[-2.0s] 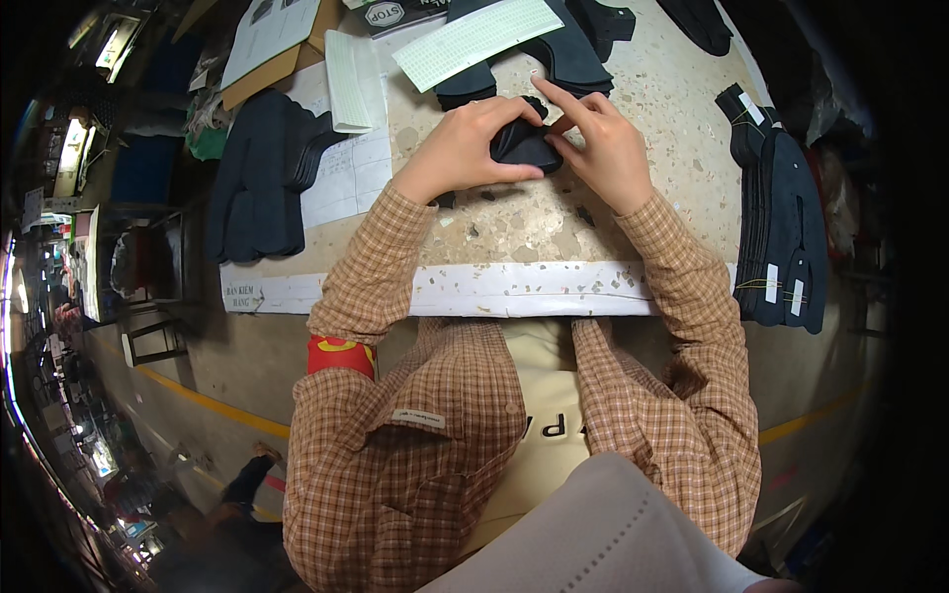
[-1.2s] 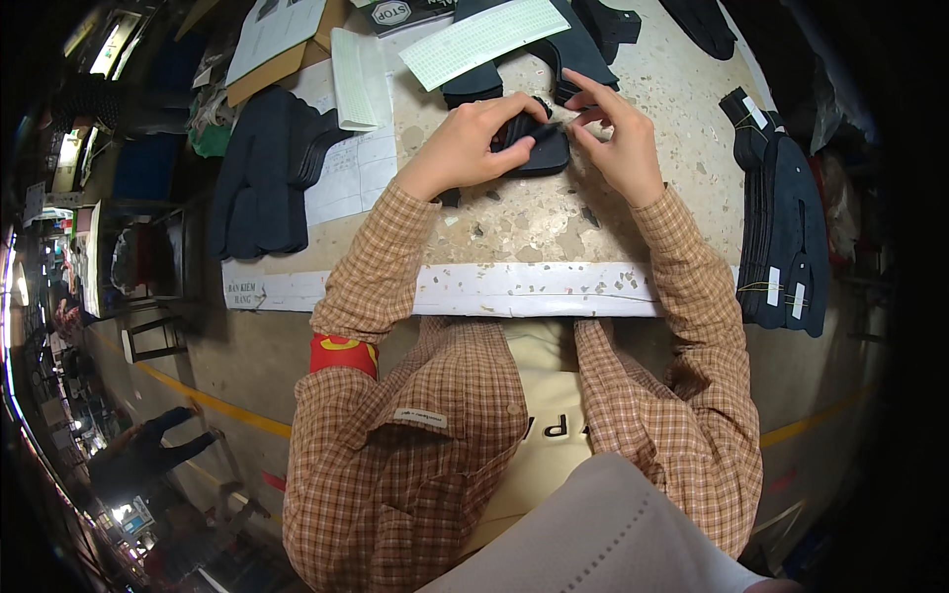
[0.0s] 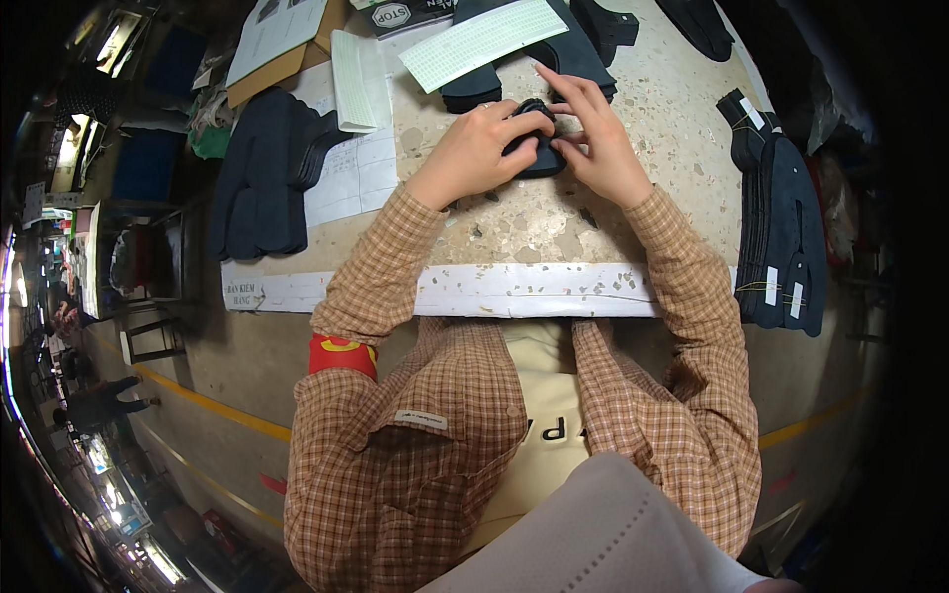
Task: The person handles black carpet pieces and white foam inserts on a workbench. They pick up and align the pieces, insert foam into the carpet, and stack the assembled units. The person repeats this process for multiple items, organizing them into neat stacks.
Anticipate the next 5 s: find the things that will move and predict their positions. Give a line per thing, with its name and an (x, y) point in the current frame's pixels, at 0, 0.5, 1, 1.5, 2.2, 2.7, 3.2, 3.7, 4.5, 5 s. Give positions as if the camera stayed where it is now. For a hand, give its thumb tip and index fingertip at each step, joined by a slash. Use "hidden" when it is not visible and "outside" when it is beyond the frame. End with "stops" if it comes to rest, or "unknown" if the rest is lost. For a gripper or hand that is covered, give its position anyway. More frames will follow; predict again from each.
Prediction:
pale green sticker sheet: (483, 42) (483, 42) (483, 42) (483, 42) (518, 46) (549, 74) (533, 83) (535, 89) (543, 98) (551, 103)
bunch of small dark rounded pieces: (529, 127) (532, 127) (520, 126) (617, 85) (673, 127) stops
left hand: (536, 158)/(538, 127) (536, 154)/(542, 128) (531, 150)/(537, 114) (410, 58)/(394, 48) (431, 61)/(429, 54) (497, 93)/(506, 90) (521, 110)/(529, 104) (520, 112)/(532, 109) (526, 120)/(537, 120) (526, 119)/(542, 124)
right hand: (564, 136)/(541, 70) (561, 136)/(547, 68) (570, 101)/(546, 98) (651, 76)/(636, 64) (659, 70)/(660, 31) (633, 66)/(631, 42) (547, 116)/(547, 100) (550, 115)/(553, 106) (549, 118)/(544, 76) (550, 121)/(542, 79)

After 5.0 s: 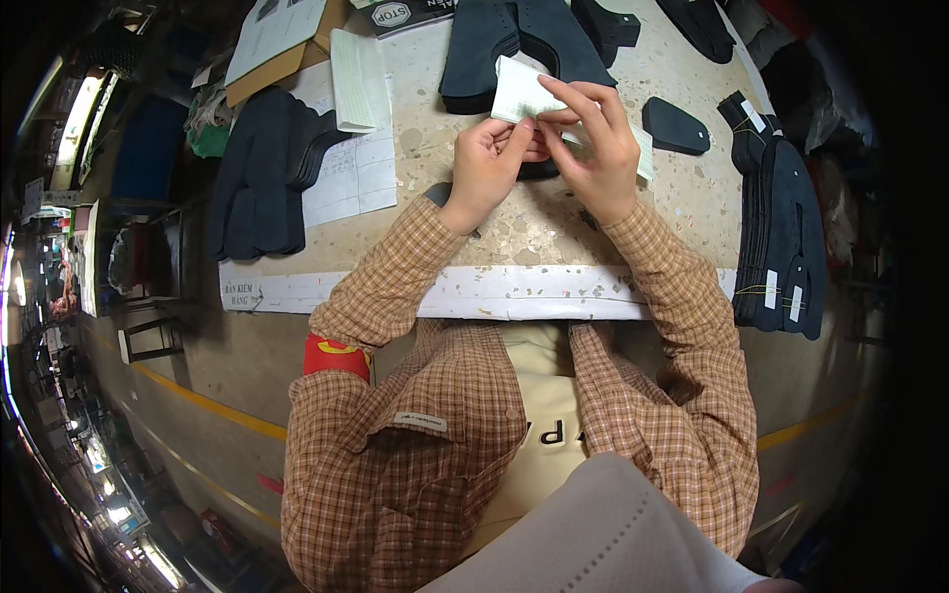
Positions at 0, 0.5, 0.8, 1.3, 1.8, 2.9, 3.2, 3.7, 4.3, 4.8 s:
pale green sticker sheet: (552, 104) (563, 113) (533, 83) (478, 35) (482, 43) stops
bunch of small dark rounded pieces: (535, 168) (535, 168) (535, 168) (535, 168) (537, 154) (538, 149) stops
left hand: (527, 120)/(542, 126) (529, 129)/(546, 134) (480, 87)/(508, 97) (432, 70)/(469, 76) (534, 177)/(539, 129) (532, 151)/(542, 133) (533, 154)/(541, 130) (537, 164)/(541, 137) stops
right hand: (551, 122)/(543, 80) (549, 127)/(538, 75) (586, 102)/(599, 51) (617, 82)/(609, 63) (554, 150)/(560, 145) (573, 135)/(561, 87) (558, 149)/(545, 103) (561, 149)/(543, 95) (578, 136)/(565, 77) (572, 137)/(554, 75)

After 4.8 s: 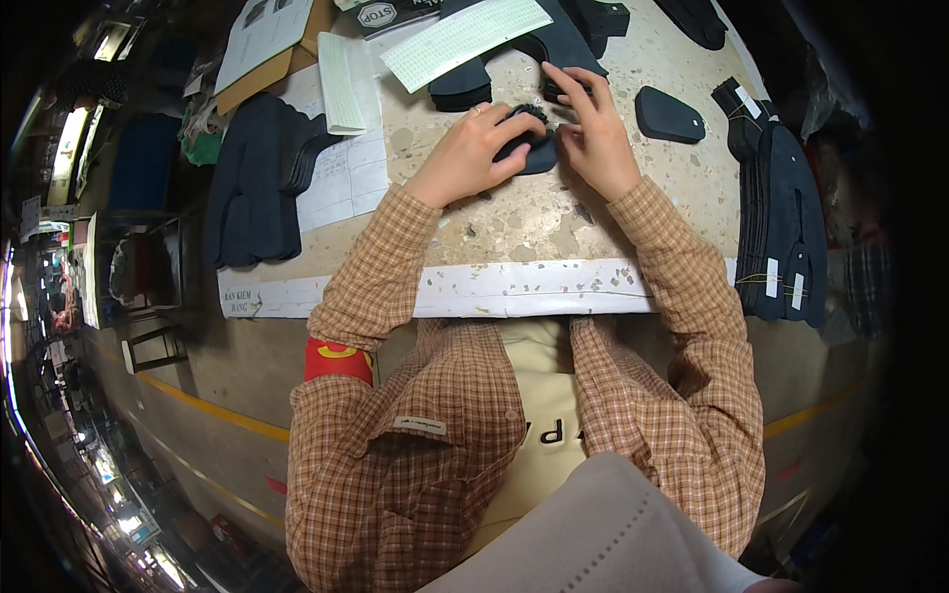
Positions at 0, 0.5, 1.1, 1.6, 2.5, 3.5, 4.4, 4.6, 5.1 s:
pale green sticker sheet: (466, 40) (466, 40) (466, 40) (466, 40) (434, 20) (548, 73) (496, 43) stops
bunch of small dark rounded pieces: (525, 138) (526, 139) (511, 129) (540, 131) (671, 107) stops
left hand: (529, 164)/(534, 133) (526, 175)/(533, 140) (521, 155)/(526, 124) (419, 67)/(396, 45) (371, 69)/(373, 72) (473, 92)/(475, 90) (537, 161)/(525, 134) (531, 176)/(528, 137) (526, 169)/(529, 139)
right hand: (564, 130)/(542, 68) (556, 134)/(541, 76) (562, 109)/(545, 103) (564, 111)/(557, 82) (702, 102)/(714, 122) (492, 90)/(489, 77) (551, 142)/(555, 138) (547, 148)/(552, 144) (545, 154)/(544, 149)

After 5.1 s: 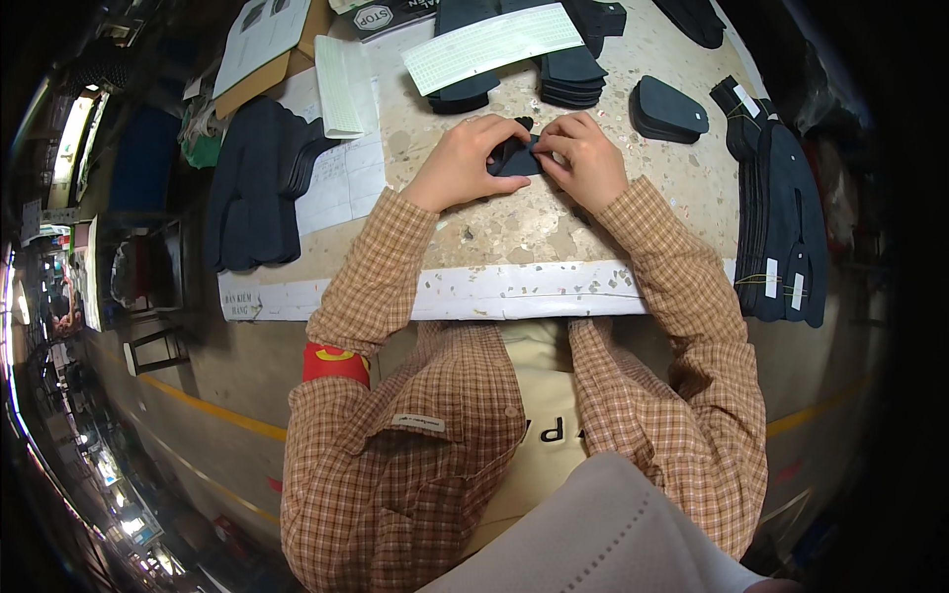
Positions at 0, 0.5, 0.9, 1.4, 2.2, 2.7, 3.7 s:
bunch of small dark rounded pieces: (664, 127) (664, 127) (664, 127) (664, 127) (636, 186) (586, 157) (647, 80)
bunch of small dark rounded pieces: (672, 107) (672, 107) (672, 107) (672, 107) (642, 177) (588, 178) (655, 67)
bunch of small dark rounded pieces: (515, 154) (524, 154) (670, 87) (668, 106) (645, 158) (584, 196) (662, 55)
left hand: (523, 171)/(526, 140) (521, 145)/(517, 110) (493, 114)/(503, 112) (503, 122)/(514, 121) (555, 177)/(552, 129) (570, 210)/(563, 145) (549, 166)/(546, 147)
right hand: (543, 155)/(541, 150) (536, 142)/(530, 115) (694, 81)/(687, 59) (657, 108)/(671, 92) (624, 167)/(653, 115) (684, 158)/(648, 131) (671, 48)/(663, 61)

